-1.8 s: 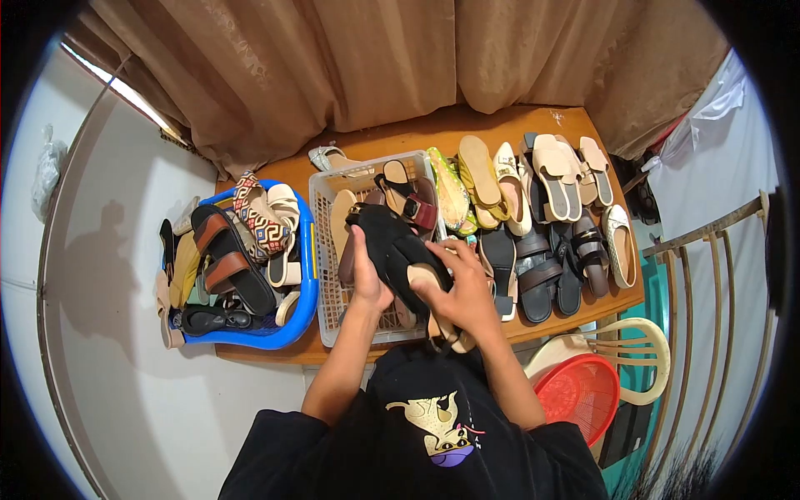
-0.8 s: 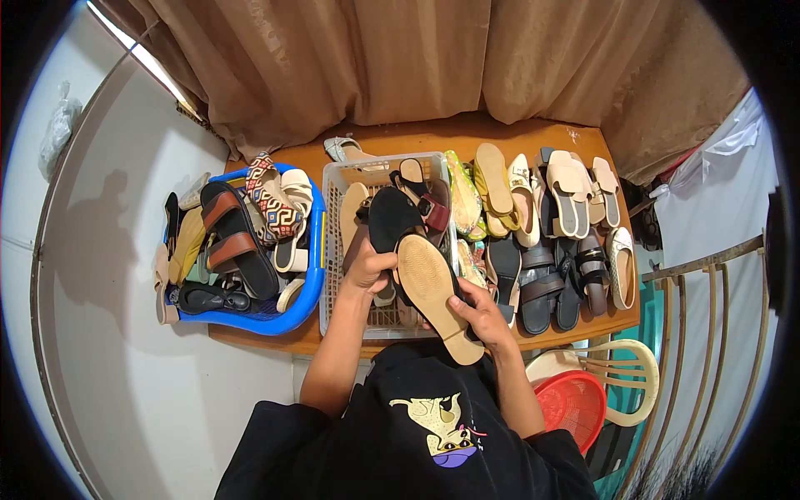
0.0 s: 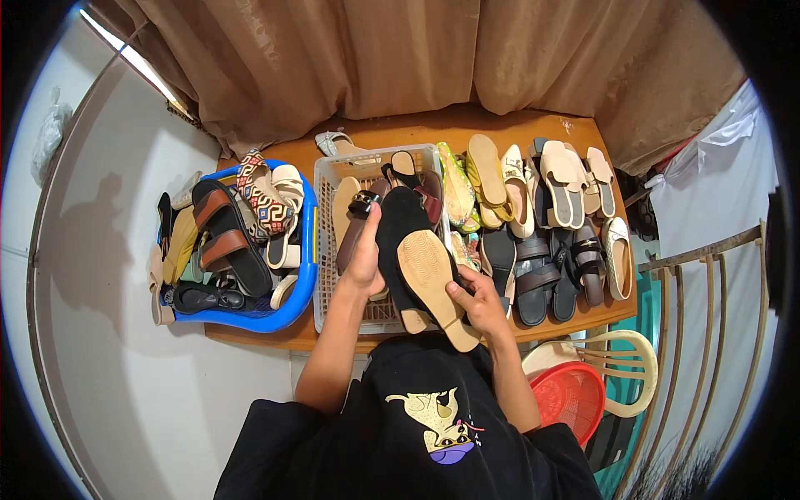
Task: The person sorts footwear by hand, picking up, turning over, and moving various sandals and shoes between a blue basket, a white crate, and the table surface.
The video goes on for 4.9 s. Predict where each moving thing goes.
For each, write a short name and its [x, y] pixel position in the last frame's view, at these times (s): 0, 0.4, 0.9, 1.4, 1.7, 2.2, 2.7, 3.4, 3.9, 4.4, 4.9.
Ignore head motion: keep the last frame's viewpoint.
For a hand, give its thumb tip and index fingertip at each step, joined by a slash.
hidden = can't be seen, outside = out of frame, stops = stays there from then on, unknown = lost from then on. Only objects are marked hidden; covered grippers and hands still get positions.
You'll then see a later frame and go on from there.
black slingback flat with tan sole: [401, 237] [403, 237] [404, 230] [372, 222] [377, 222] [383, 211] [402, 209] [383, 211] [375, 206] [437, 208] [493, 134]
black slingback flat with tan sole: [434, 285] [434, 290] [433, 290] [411, 259] [408, 264] [400, 267] [411, 272] [397, 268] [377, 263] [441, 264] [505, 171]
left hand: [372, 202]/[411, 203] [376, 211]/[423, 217] [372, 221]/[422, 218] [341, 209]/[392, 200] [347, 214]/[397, 205] [386, 241]/[407, 236] [400, 246]/[405, 237] [385, 242]/[389, 237] [384, 262]/[378, 244] [436, 258]/[430, 243] [496, 165]/[473, 150]
right hand: [444, 285]/[438, 270] [443, 287]/[437, 267] [444, 286]/[454, 262] [424, 305]/[442, 258] [416, 312]/[425, 281] [419, 291]/[439, 245] [435, 266]/[440, 273] [396, 311]/[426, 269] [389, 301]/[408, 271] [433, 308]/[466, 272] [510, 207]/[529, 179]

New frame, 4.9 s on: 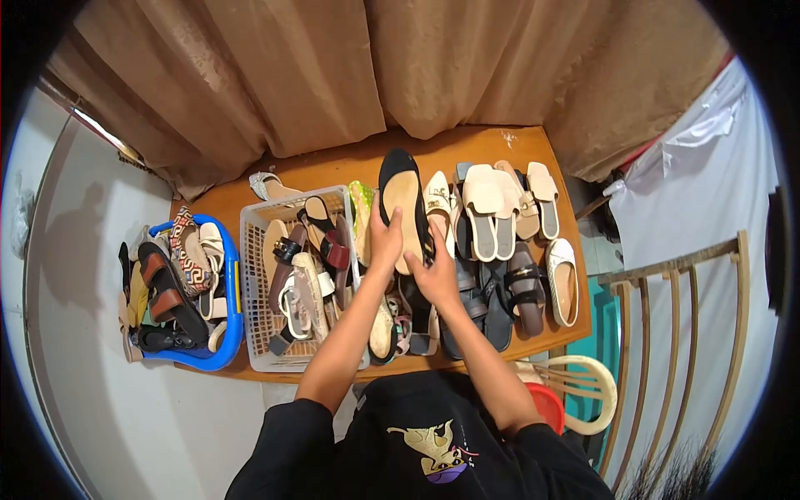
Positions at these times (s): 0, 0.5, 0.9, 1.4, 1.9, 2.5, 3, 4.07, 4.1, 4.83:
black slide with two brown straps: [169, 296] [169, 296] [169, 296] [169, 296] [169, 296] [169, 296] [161, 291] [123, 300] [123, 300] [140, 290]
geometric patterned flat shoe: [189, 252] [189, 252] [189, 252] [189, 252] [189, 252] [189, 252] [189, 252] [184, 264] [185, 265] [182, 272]
shiny gold flat shoe: hidden hidden hidden hidden hidden hidden hidden [158, 299] [158, 299] [187, 278]
left hand: [399, 208]/[378, 192] [397, 208]/[376, 193] [399, 217]/[379, 203] [396, 265]/[388, 245] [302, 327]/[295, 311] [304, 338]/[293, 311] [204, 319]/[163, 308] [144, 334]/[124, 318] [144, 333]/[124, 317] [149, 318]/[151, 316]
right hand: [407, 255]/[433, 221] [405, 240]/[424, 216] [407, 243]/[426, 216] [421, 275]/[435, 247] [341, 325]/[339, 308] [303, 344]/[302, 319] [220, 327]/[210, 299] [182, 310]/[179, 305] [183, 309]/[180, 302] [175, 312]/[160, 293]

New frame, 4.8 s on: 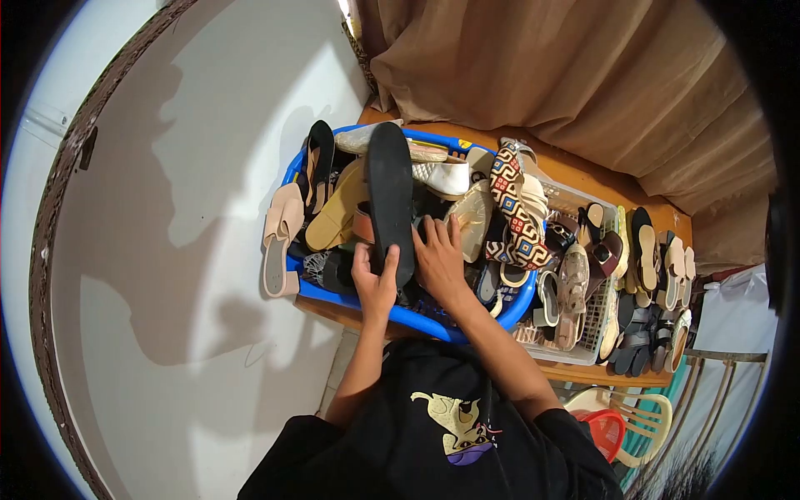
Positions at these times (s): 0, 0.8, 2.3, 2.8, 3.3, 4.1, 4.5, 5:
black slide with two brown straps: [389, 203] [474, 212] stops
mint green strappy heeled sandal: [368, 238] [360, 240] [429, 233] [555, 281] [600, 283] [615, 361] [608, 383] [620, 394]
mint green strappy heeled sandal: hidden [428, 249] [479, 247] [597, 287] [640, 297] [648, 347] [619, 348] [636, 363]
left hand: [385, 248]/[381, 245] [370, 254]/[345, 235] [446, 282]/[436, 250] [540, 325]/[559, 293] [587, 311]/[595, 309] [627, 355]/[619, 339] [608, 375]/[605, 343] [636, 368]/[631, 352]
right hand: [422, 253]/[413, 220] [420, 278]/[430, 245] [467, 293]/[483, 279] [590, 339]/[581, 300] [629, 335]/[627, 308] [652, 348]/[656, 326] [633, 358]/[638, 336] [633, 374]/[643, 359]

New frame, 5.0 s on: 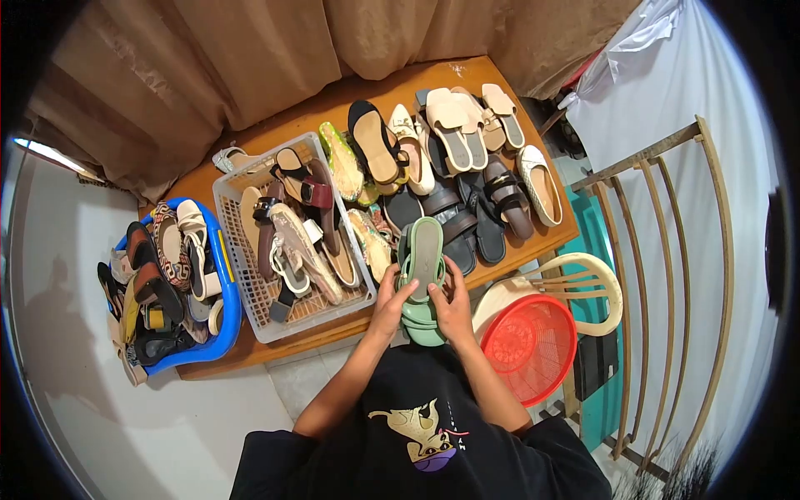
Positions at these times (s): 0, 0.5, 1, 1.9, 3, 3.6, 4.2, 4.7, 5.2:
black slide with two brown straps: [150, 274] [150, 274] [150, 274] [150, 274] [150, 274] [112, 305] [105, 319] stops
geometric patterned flat shoe: [169, 246] [169, 246] [169, 246] [169, 246] [169, 246] [158, 255] [132, 275] [154, 292] [146, 309]
mint green strappy heeled sandal: [422, 319] [476, 219] [432, 145] [365, 159] stops
mint green strappy heeled sandal: [422, 272] [449, 182] [410, 121] stops
left hand: [415, 282]/[409, 263] [445, 181]/[425, 179] [402, 117]/[386, 107] [432, 134]/[421, 127] [188, 302]/[159, 293] [143, 322]/[126, 317] [129, 314]/[126, 305] [166, 309]/[164, 295] [174, 316]/[165, 299]
right hand: [430, 286]/[443, 257] [460, 192]/[469, 171] [421, 123]/[428, 103] [421, 158]/[416, 131] [240, 298]/[232, 261] [176, 289]/[163, 256] [162, 323]/[141, 301] [176, 326]/[161, 305] [205, 325]/[185, 303]

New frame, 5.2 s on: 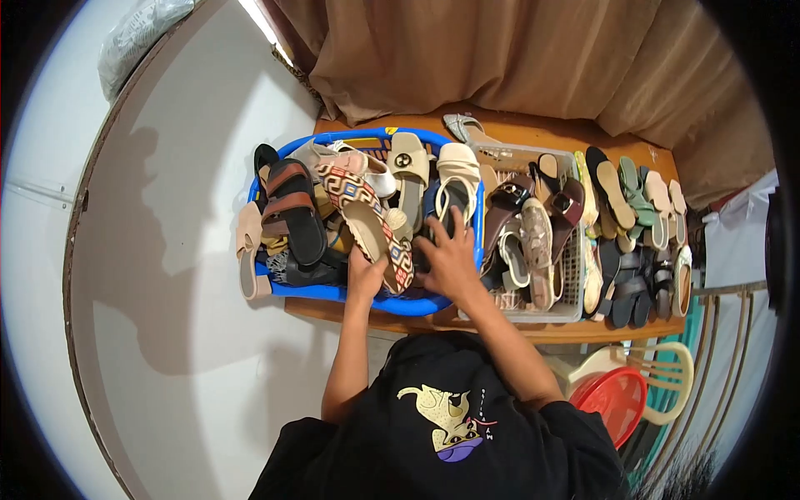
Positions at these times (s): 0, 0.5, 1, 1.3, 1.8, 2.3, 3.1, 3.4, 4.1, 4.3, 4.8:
geometric patterned flat shoe: [365, 225] [373, 228] [356, 239] [340, 245] [352, 211] [378, 228] stops
cream strappy block-heel sandal: [456, 190] [480, 193] [478, 191] [479, 194] [471, 183] [467, 192] [376, 172] [353, 165] stops
navy sandal with clear heel: [431, 219] [451, 218] [438, 215] [446, 215] [436, 206] [439, 209] [338, 173] [307, 169] [326, 187] stops
beige slide with round emblem: [409, 175] [409, 175] [409, 175] [409, 175] [409, 175] [409, 175] [409, 175] [409, 175] [408, 154] [420, 184] [420, 184]
left hand: [389, 250]/[379, 225] [382, 258]/[378, 228] [373, 264]/[363, 238] [357, 254]/[347, 243] [346, 217]/[318, 203] [453, 222]/[423, 206] [329, 189]/[315, 163] [297, 183]/[286, 166] [409, 203]/[407, 187] [443, 275]/[438, 255] [447, 263]/[414, 239]
right hand: [425, 276]/[418, 243] [450, 247]/[462, 219] [438, 266]/[444, 229] [445, 249]/[456, 219] [433, 234]/[445, 210] [442, 238]/[458, 225] [384, 210]/[390, 186] [364, 172]/[364, 168] [381, 178]/[392, 165] [436, 189]/[439, 181] [427, 226]/[442, 202]

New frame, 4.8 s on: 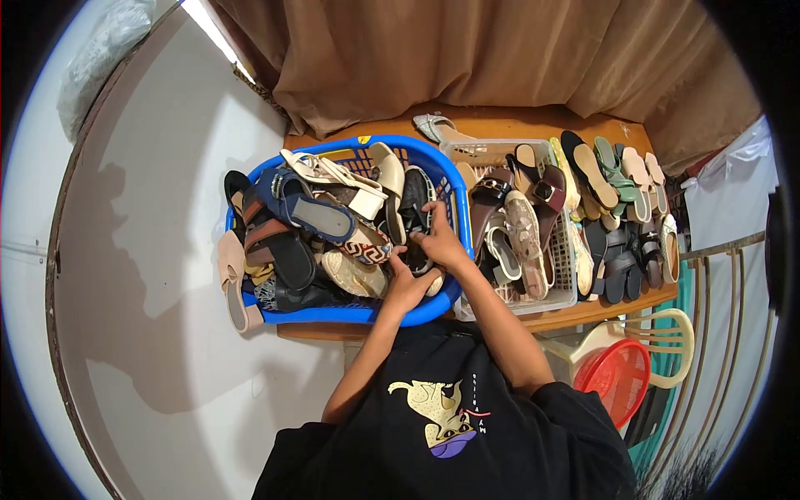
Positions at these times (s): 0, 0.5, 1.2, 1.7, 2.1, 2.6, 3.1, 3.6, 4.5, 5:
black espadrille with cream toe: [419, 260] [425, 255] [476, 254] [514, 240] [515, 237] [494, 239] [495, 208] [485, 205] [492, 189] [510, 192]
black espadrille with cream toe: [418, 206] [478, 213] [522, 249] [536, 279] [569, 245] [551, 240] [588, 226] [591, 218] [558, 261] [559, 253]
left hand: [438, 269]/[402, 248] [418, 312]/[411, 255] [485, 291]/[465, 262] [483, 292]/[490, 261] [510, 284]/[479, 254] [486, 233]/[474, 218] [487, 222]/[478, 219] [499, 232]/[492, 239] [484, 207]/[479, 206] [507, 218]/[487, 202]
right hand: [413, 233]/[425, 207] [490, 250]/[499, 207] [500, 291]/[492, 275] [552, 278]/[553, 229] [527, 305]/[533, 255] [521, 281]/[537, 248] [562, 236]/[579, 224] [540, 219]/[542, 214] [576, 274]/[573, 250] [572, 260]/[561, 244]

